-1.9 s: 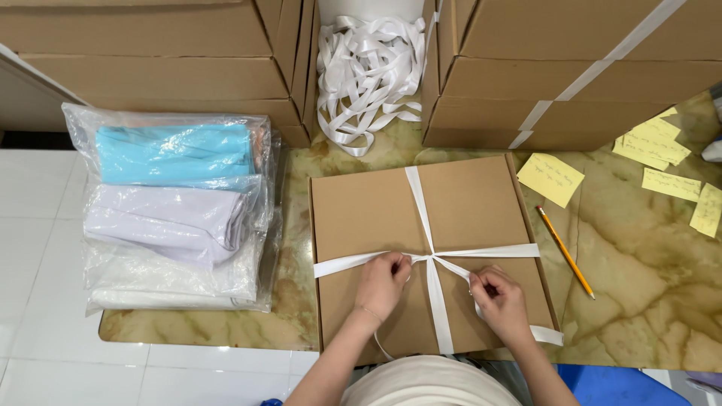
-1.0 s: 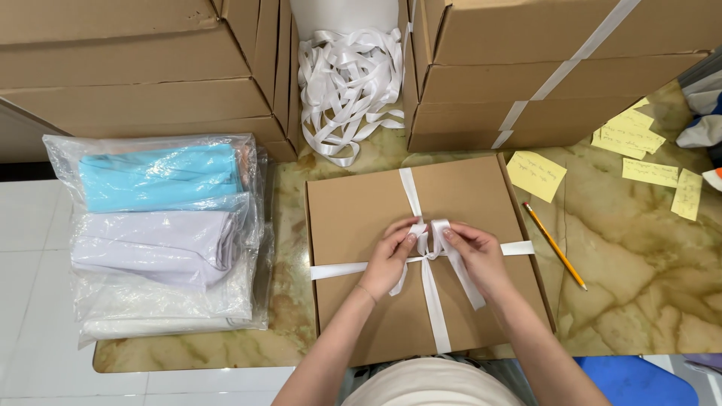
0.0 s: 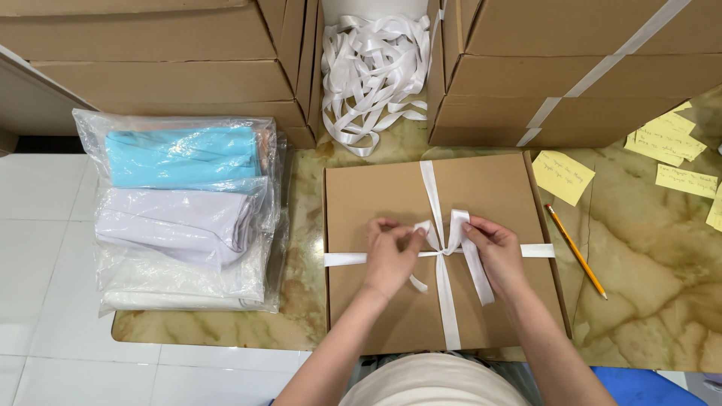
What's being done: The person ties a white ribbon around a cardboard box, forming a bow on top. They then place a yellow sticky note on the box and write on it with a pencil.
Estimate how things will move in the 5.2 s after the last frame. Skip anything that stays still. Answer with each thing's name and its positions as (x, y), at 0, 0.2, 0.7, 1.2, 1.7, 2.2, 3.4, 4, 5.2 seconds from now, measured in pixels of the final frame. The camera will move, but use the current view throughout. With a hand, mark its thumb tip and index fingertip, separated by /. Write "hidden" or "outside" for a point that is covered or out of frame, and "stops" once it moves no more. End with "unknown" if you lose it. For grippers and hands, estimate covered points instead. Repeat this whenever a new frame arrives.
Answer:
white satin ribbon: (441, 249) (443, 249) (445, 248) (445, 246) (447, 238) (447, 239) (450, 236) (447, 239) (443, 254)
left hand: (424, 235)/(418, 234) (417, 249)/(421, 270) (437, 230)/(435, 232) (442, 232)/(440, 223) (440, 233)/(451, 217) (448, 243)/(439, 215) (445, 248)/(438, 239) (438, 246)/(440, 237) (421, 259)/(418, 254)
right hand: (460, 228)/(462, 218) (460, 229)/(463, 220) (458, 231)/(461, 221) (456, 224)/(465, 214) (453, 219)/(452, 211) (446, 224)/(449, 219) (456, 227)/(458, 219) (459, 245)/(459, 243) (458, 259)/(456, 249)

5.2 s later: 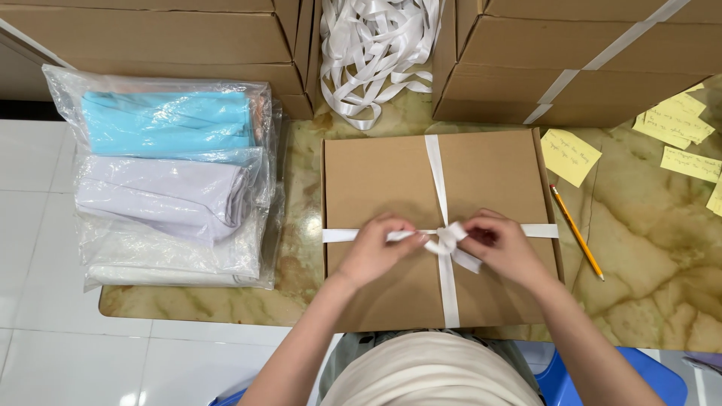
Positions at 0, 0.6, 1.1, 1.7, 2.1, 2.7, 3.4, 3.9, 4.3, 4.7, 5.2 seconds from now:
white satin ribbon: (446, 238) (444, 231) (446, 230) (449, 223) (445, 225) (450, 215) (450, 218) (447, 220) (448, 219) (446, 223) (446, 227)
left hand: (423, 242)/(420, 237) (420, 233)/(393, 227) (429, 234)/(414, 247) (436, 210)/(433, 211) (438, 210)/(439, 203) (451, 218)/(435, 194) (443, 227)/(442, 202) (439, 220)/(448, 200) (440, 229)/(444, 210) (439, 213)/(443, 203) (420, 226)/(417, 229)
right hand: (459, 243)/(458, 233) (508, 230)/(518, 230) (503, 291)/(512, 278) (477, 222)/(477, 219) (464, 211)/(463, 200) (453, 205)/(459, 199) (460, 205)/(465, 196) (457, 228)/(457, 228) (454, 224)/(460, 228) (450, 222)/(456, 227) (477, 231)/(477, 230)

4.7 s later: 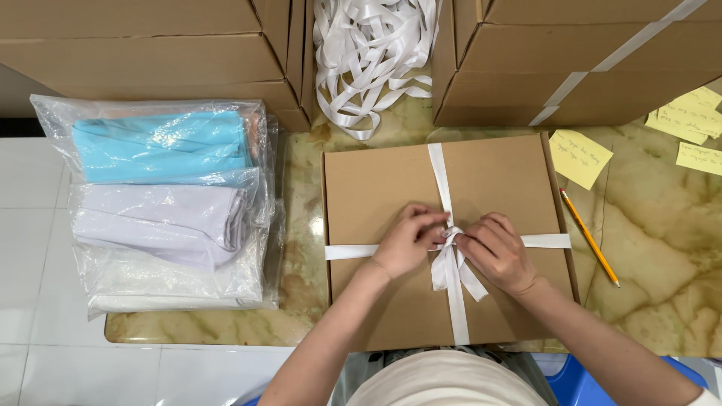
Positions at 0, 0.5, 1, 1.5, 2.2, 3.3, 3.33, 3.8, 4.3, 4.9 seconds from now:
flat brown cardboard box: (447, 241) (447, 241) (447, 241) (447, 241) (447, 241) (447, 241) (447, 241) (447, 241) (447, 241) (414, 234)
white satin ribbon: (450, 239) (459, 247) (455, 253) (478, 263) (500, 266) (496, 250) (495, 248) (488, 251) (454, 285) (454, 285)
left hand: (442, 228)/(447, 216) (423, 242)/(420, 245) (410, 248)/(409, 241) (447, 244)/(441, 231) (433, 266)/(421, 275) (423, 233)/(417, 237) (422, 233)/(416, 237) (420, 233)/(409, 242) (316, 275)/(307, 259) (290, 258)/(292, 241)
right hand: (454, 239)/(460, 243) (483, 247)/(483, 246) (489, 254)/(503, 239) (501, 276)/(511, 267) (493, 312)/(486, 304) (485, 241)/(489, 254) (485, 241)/(489, 253) (491, 239)/(493, 251) (603, 269)/(600, 259) (540, 260)/(530, 254)

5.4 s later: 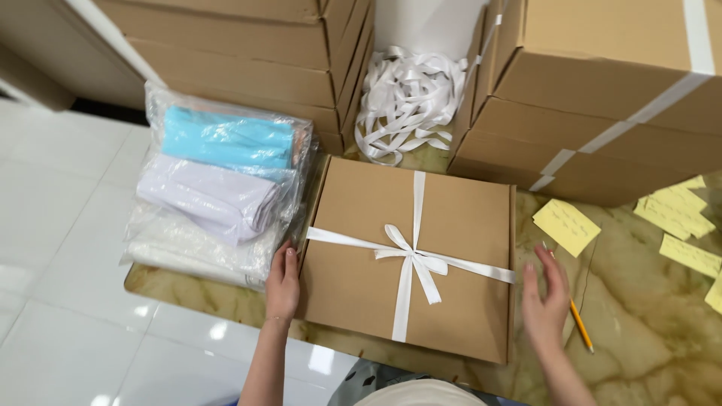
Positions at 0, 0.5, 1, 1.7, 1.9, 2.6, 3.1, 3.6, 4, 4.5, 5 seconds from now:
yellow sticky note: (566, 227) (566, 227) (566, 227) (566, 227) (566, 227) (640, 242) (660, 299) (520, 311) (490, 337) (484, 328) (486, 327)
left hand: (291, 254)/(290, 245) (298, 310)/(293, 306) (303, 314)/(286, 313) (551, 234)/(528, 217) (539, 233)/(515, 212) (653, 240)/(629, 225) (630, 284)/(626, 282) (513, 322)/(522, 322) (480, 360)/(476, 352) (460, 325)/(456, 326) (459, 320)/(454, 322)
right hand: (527, 268)/(534, 250) (419, 183)/(418, 175) (445, 185)/(440, 173) (622, 300)/(618, 294) (638, 310)/(630, 305) (658, 248)/(651, 240) (685, 288)/(706, 256) (549, 324)/(547, 317) (518, 357)/(512, 346) (504, 325)/(510, 323) (504, 320)/(513, 323)

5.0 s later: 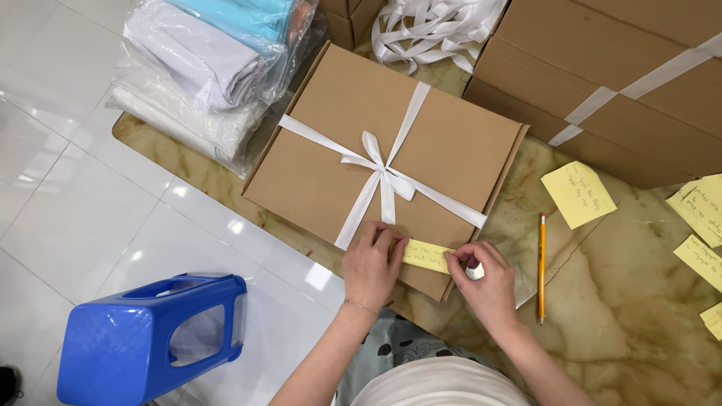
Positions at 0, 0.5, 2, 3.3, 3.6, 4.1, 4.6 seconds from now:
yellow sticky note: (428, 256) (428, 255) (427, 259) (418, 252) (413, 254) (417, 264) (425, 250)
left hand: (401, 241)/(396, 242) (403, 237)/(397, 238) (403, 235)/(391, 221) (410, 292)/(401, 242) (391, 284)/(393, 253) (386, 269)/(384, 246) (397, 265)/(402, 263)
right hand: (448, 254)/(456, 259) (448, 251)/(456, 258) (458, 256)/(461, 237) (413, 291)/(437, 257) (409, 295)/(430, 262) (414, 265)/(418, 262) (492, 251)/(513, 246)

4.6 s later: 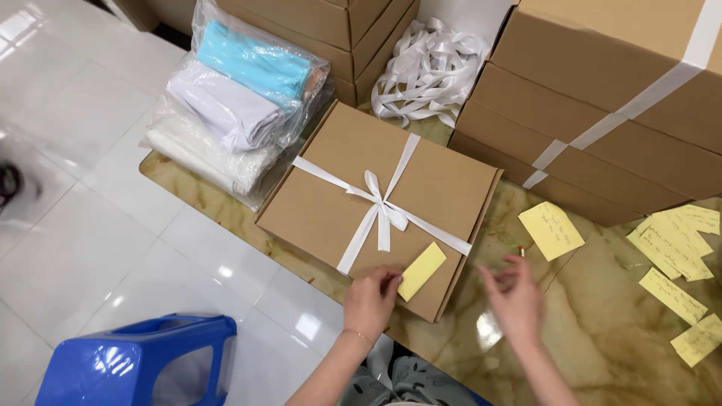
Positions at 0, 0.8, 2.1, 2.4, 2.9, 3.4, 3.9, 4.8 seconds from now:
yellow-orange pencil: (522, 253) (520, 259) (466, 268) (465, 272) (465, 274) (469, 274) (470, 274) (476, 276)
left hand: (396, 281)/(400, 280) (402, 299)/(397, 291) (404, 296)/(386, 284) (403, 296)/(387, 285) stops
right hand: (479, 270)/(498, 267) (482, 259)/(484, 256) (407, 264)/(430, 282) (406, 265)/(429, 283) (408, 265)/(430, 285) (412, 264)/(433, 284) (413, 263)/(434, 283) (419, 260)/(437, 281)

